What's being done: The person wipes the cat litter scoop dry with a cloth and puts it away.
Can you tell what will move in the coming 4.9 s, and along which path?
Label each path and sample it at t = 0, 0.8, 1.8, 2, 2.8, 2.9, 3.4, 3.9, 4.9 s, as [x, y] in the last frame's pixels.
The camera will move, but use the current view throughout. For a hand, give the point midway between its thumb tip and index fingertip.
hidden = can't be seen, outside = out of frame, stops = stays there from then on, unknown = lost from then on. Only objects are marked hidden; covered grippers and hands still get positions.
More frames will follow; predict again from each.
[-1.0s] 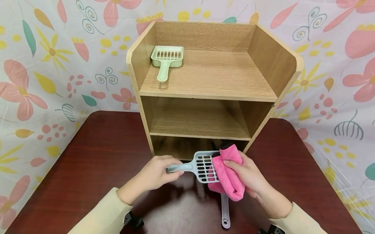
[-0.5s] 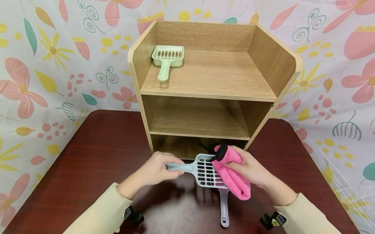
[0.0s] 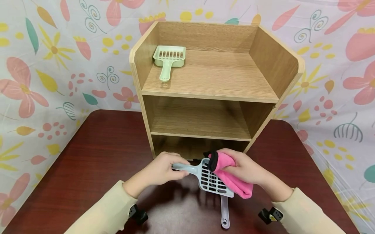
light blue litter scoop: [208, 175] [212, 183] [212, 187] [212, 187] [205, 174] [205, 172] stops
left hand: [194, 171] [200, 174] [202, 177] [202, 177] [193, 170] [192, 169] [195, 168] [196, 169] [196, 171]
right hand: [223, 163] [219, 163] [219, 165] [221, 166] [232, 160] [231, 159] [233, 154] [237, 153] [235, 159]

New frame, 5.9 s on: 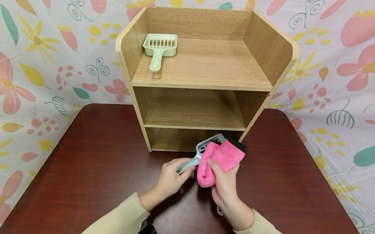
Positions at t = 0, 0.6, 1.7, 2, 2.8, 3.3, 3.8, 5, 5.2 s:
light blue litter scoop: [201, 152] [206, 153] [207, 153] [205, 157] [204, 156] [207, 153] [204, 158] [197, 169] [197, 168]
pink cloth with black trim: [220, 159] [227, 158] [227, 159] [230, 158] [234, 156] [229, 159] [232, 158] [215, 164] [215, 163]
right hand: [225, 155] [232, 154] [229, 154] [234, 153] [236, 151] [230, 153] [236, 153] [213, 169] [216, 170]

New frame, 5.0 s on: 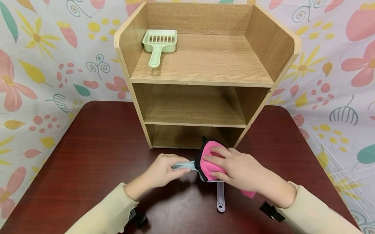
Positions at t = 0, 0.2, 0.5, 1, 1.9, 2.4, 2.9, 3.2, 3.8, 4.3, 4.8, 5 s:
light blue litter scoop: [197, 166] [197, 165] [201, 165] [203, 165] [203, 163] [200, 162] [204, 162] [202, 161] [202, 156] [207, 159] stops
pink cloth with black trim: [215, 161] [216, 161] [219, 160] [228, 158] [227, 157] [219, 156] [223, 156] [228, 154] [238, 166] [237, 169] [236, 172] [236, 173]
left hand: [195, 167] [197, 168] [198, 167] [194, 166] [195, 165] [198, 165] [197, 164] [194, 163] [188, 160] [192, 163] stops
right hand: [213, 166] [216, 167] [219, 165] [230, 162] [228, 163] [222, 160] [225, 161] [230, 160] [237, 148] unknown

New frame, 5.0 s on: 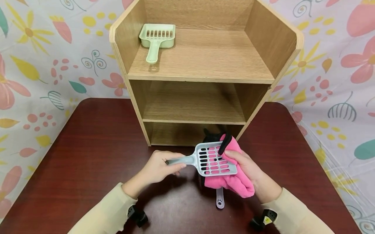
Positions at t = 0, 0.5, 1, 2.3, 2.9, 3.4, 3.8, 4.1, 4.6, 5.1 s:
light blue litter scoop: [206, 159] [208, 158] [201, 152] [204, 123] [199, 83] [198, 71] [192, 62] [195, 66] [197, 57] [198, 50]
pink cloth with black trim: [235, 171] [236, 163] [239, 160] [240, 161] [240, 162] [239, 163] [239, 163] [238, 163] stops
left hand: [192, 163] [190, 160] [186, 158] [176, 131] [170, 100] [171, 85] [176, 77] [184, 94] [200, 89] [210, 82]
right hand: [228, 149] [231, 148] [238, 145] [254, 148] [251, 150] [251, 150] stops

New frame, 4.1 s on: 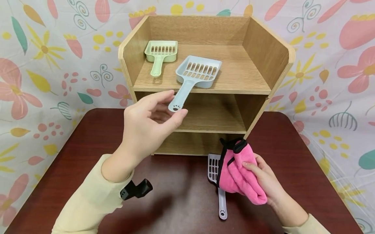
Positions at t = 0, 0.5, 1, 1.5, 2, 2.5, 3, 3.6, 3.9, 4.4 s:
light blue litter scoop: [195, 77] [197, 70] [197, 63] [194, 59] [194, 56] stops
pink cloth with black trim: [240, 171] [240, 172] [240, 173] [241, 174] [241, 174] [241, 175] [242, 175] [243, 174] [243, 174] [249, 174]
left hand: [185, 103] [199, 99] [209, 92] [206, 82] [205, 78] [205, 79] [202, 79] [199, 102] [198, 115] [196, 134]
right hand: [250, 159] [251, 160] [251, 161] [252, 161] [252, 162] [252, 163] [253, 164] [254, 163] [255, 163] [261, 162]

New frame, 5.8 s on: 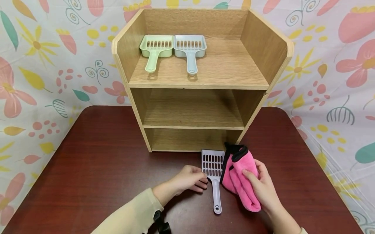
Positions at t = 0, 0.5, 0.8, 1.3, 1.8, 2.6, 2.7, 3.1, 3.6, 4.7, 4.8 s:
lavender litter scoop: [214, 174] [212, 172] [210, 171] [205, 165] [202, 165] [204, 170] [202, 169] [203, 169] [206, 166] [212, 179] [213, 180]
pink cloth with black trim: [240, 175] [236, 177] [235, 178] [238, 175] [246, 167] [234, 165] [228, 165] [227, 169] [228, 167] [220, 164] [217, 165]
left hand: [212, 175] [214, 179] [215, 180] [207, 175] [195, 174] [196, 177] [198, 175] [198, 174] [199, 170] [199, 174] [200, 175]
right hand: [252, 166] [248, 166] [246, 167] [250, 164] [257, 156] [245, 148] [241, 148] [228, 160] [231, 157] [221, 160] [219, 161]

